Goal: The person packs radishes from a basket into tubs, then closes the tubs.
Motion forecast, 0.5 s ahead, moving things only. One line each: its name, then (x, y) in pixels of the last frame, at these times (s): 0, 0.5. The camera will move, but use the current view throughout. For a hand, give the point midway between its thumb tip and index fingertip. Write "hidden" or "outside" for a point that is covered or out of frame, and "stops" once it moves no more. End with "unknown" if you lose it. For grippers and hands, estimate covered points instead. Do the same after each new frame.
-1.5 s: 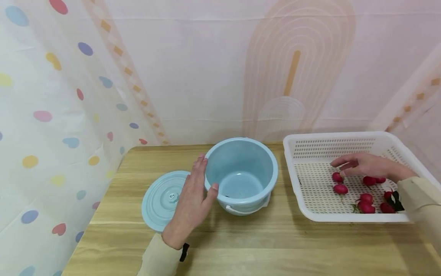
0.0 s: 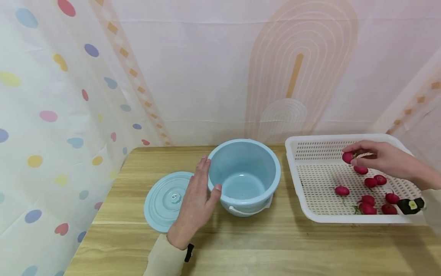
right hand: (336, 158) (342, 151)

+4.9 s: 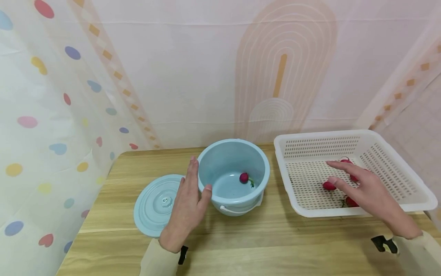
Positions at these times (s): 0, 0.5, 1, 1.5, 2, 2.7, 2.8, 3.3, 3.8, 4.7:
red radish: (329, 186) (329, 186) (329, 186) (329, 186) (329, 186) (330, 187) (330, 187) (332, 179) (335, 174) (320, 169)
right hand: (316, 172) (320, 174) (318, 179) (318, 179) (315, 180) (315, 189) (315, 189) (319, 181) (323, 175) (309, 169)

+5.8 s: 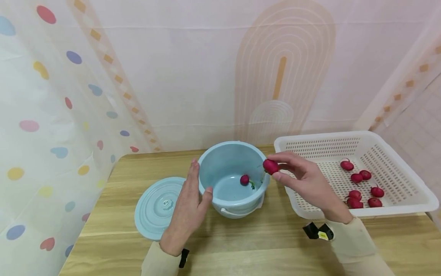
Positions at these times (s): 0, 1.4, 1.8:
red radish: (271, 166) (238, 195) (238, 195)
right hand: (260, 168) (244, 175) (279, 164)

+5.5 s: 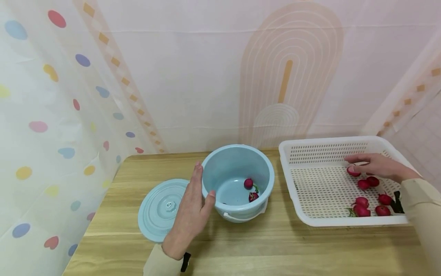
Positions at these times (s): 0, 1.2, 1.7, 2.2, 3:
red radish: (354, 171) (352, 166) (354, 155) (357, 151) (341, 154)
right hand: (335, 165) (336, 166) (338, 155) (343, 150) (328, 154)

